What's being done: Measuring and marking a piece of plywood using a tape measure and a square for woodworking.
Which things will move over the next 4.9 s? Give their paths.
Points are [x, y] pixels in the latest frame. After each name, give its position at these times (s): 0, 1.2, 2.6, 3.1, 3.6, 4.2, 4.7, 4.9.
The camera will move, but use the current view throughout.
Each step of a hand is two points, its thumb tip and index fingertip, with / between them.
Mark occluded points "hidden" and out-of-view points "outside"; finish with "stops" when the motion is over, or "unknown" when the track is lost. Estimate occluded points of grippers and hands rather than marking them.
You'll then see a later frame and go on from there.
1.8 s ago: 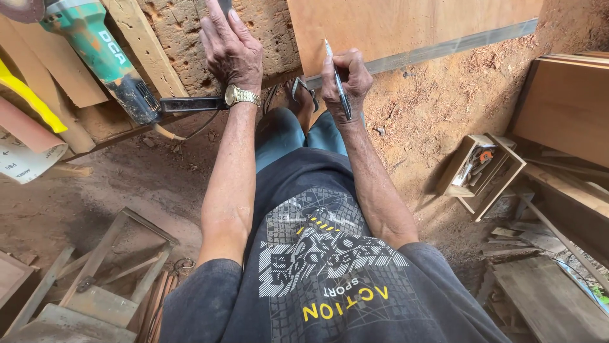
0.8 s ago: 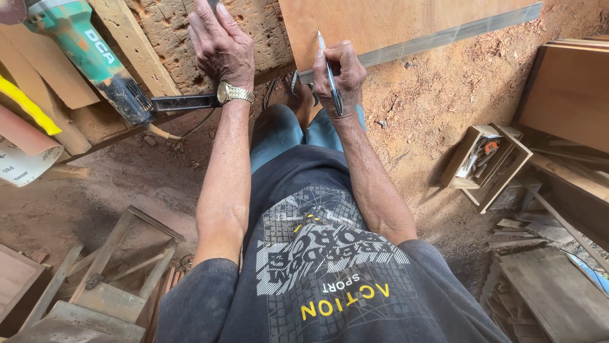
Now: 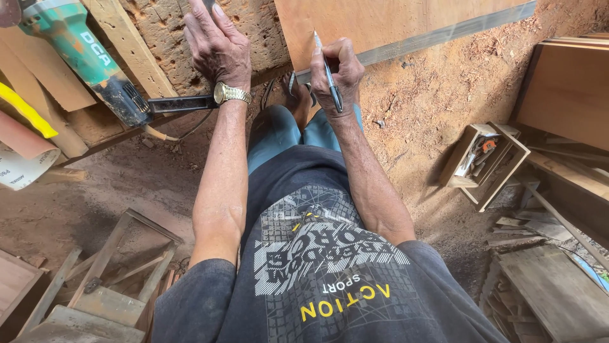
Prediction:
black and silver pen: [329, 76] [340, 71] [491, 18] [508, 9] [515, 53] [521, 87] [562, 37] [553, 33]
metal try square with black handle: [208, 101] [210, 101] [193, 86] [180, 91] stops
left hand: [216, 7]/outside [213, 6]/outside [203, 50]/[183, 39] [292, 55]/[243, 59] outside outside [500, 43]/outside [324, 29]/outside
right hand: [319, 49]/[327, 54] [329, 44]/[336, 52] [478, 5]/[476, 3] [481, 7]/outside [534, 80]/[539, 83] [500, 95]/[516, 95] [546, 45]/[534, 40] [539, 46]/[528, 44]

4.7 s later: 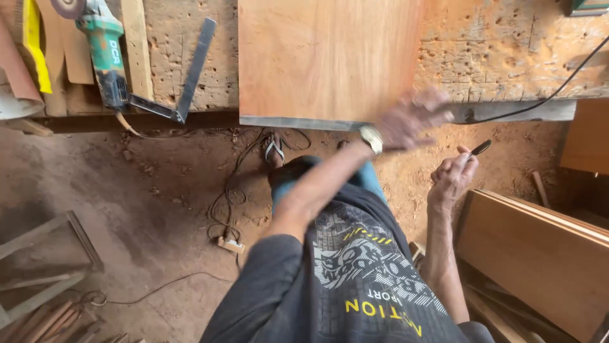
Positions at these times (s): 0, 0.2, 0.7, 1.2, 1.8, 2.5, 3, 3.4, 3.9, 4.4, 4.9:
black and silver pen: [473, 153] [466, 147] [354, 121] [335, 96] [379, 90] [340, 205] [322, 256] [334, 249] [359, 250] [379, 239] [401, 228]
orange tape measure with yellow blade: [418, 228] [418, 228] [418, 228] [418, 228] [418, 228] [418, 228] [418, 228] [418, 228] [418, 228] [418, 228] [402, 241]
left hand: [430, 138]/[442, 110] [315, 90]/[306, 59] [222, 98]/[184, 88] [121, 77]/[93, 73] [28, 27]/[4, 26] [244, 72]/[242, 26] [293, 49]/outside [291, 29]/outside [306, 72]/[289, 57] unknown
right hand: [462, 155]/[456, 150] [457, 152]/[451, 150] [347, 123]/[365, 114] [316, 98]/[336, 99] [357, 71]/[360, 83] [297, 240]/[299, 242] [316, 254]/[318, 257] [330, 244]/[328, 250] [364, 247]/[363, 247] [403, 227]/[401, 234] [405, 233]/[404, 244]

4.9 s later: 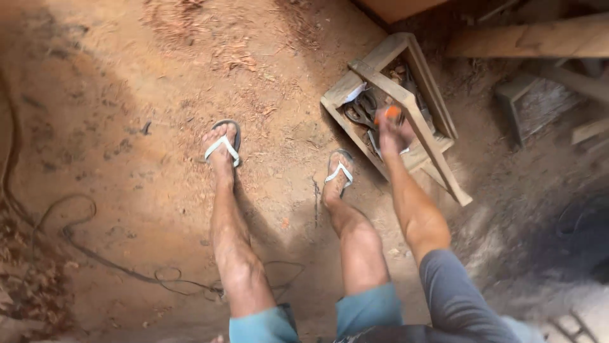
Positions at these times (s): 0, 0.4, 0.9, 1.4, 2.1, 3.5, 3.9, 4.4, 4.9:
black and silver pen: [356, 200] [351, 183] [237, 260] outside outside outside outside outside outside
orange tape measure with yellow blade: [390, 115] [334, 190] [241, 287] outside outside outside outside outside outside
left hand: [233, 161]/[228, 159] [325, 278]/[276, 259] outside outside outside outside outside outside outside
right hand: [380, 111]/[396, 111] [346, 209]/[333, 179] [225, 296]/[218, 262] outside outside outside outside outside outside

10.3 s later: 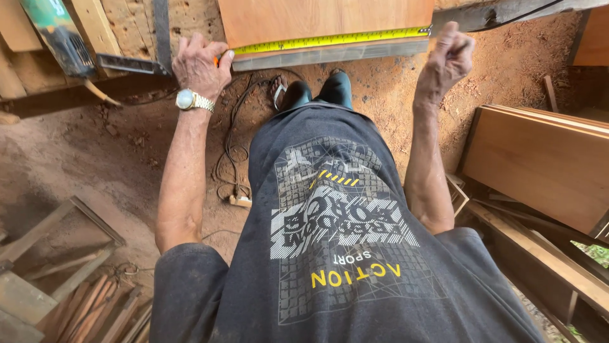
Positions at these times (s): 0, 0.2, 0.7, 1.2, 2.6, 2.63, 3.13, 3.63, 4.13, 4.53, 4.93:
black and silver pen: [398, 66] [379, 74] [352, 70] [353, 70] [353, 64] [353, 64] [464, 61] [428, 27] outside outside hidden
orange tape measure with yellow blade: [217, 59] [218, 59] [219, 60] [217, 60] [217, 60] [217, 60] [209, 46] [204, 28] outside outside outside
left hand: [232, 54]/[225, 49] [233, 52]/[226, 47] [233, 52]/[225, 48] [232, 54]/[225, 49] [231, 54]/[224, 49] [231, 54]/[224, 49] [224, 43]/[218, 38] [218, 22]/[212, 20] outside outside outside
right hand: [448, 32]/[437, 46] [390, 59]/[363, 51] [337, 55]/[343, 54] [340, 54]/[346, 55] [339, 49]/[346, 52] [338, 49]/[346, 51] [458, 34]/[450, 35] [406, 18]/[408, 18] outside outside unknown

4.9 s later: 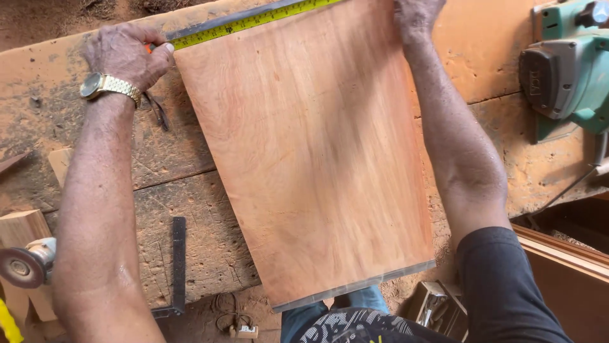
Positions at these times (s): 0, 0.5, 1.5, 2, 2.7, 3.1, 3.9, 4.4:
black and silver pen: hidden hidden [409, 27] [377, 28] [321, 31] [319, 37] [318, 36] [324, 22]
orange tape measure with yellow blade: [150, 49] [160, 50] [168, 60] [171, 60] [153, 30] [156, 35] [156, 33] [152, 29]
left hand: [166, 52]/[164, 42] [173, 48]/[168, 41] [180, 56]/[176, 51] [180, 56]/[176, 50] [168, 39]/[165, 36] [172, 42]/[170, 40] [171, 42]/[169, 39] [169, 38]/[166, 35]

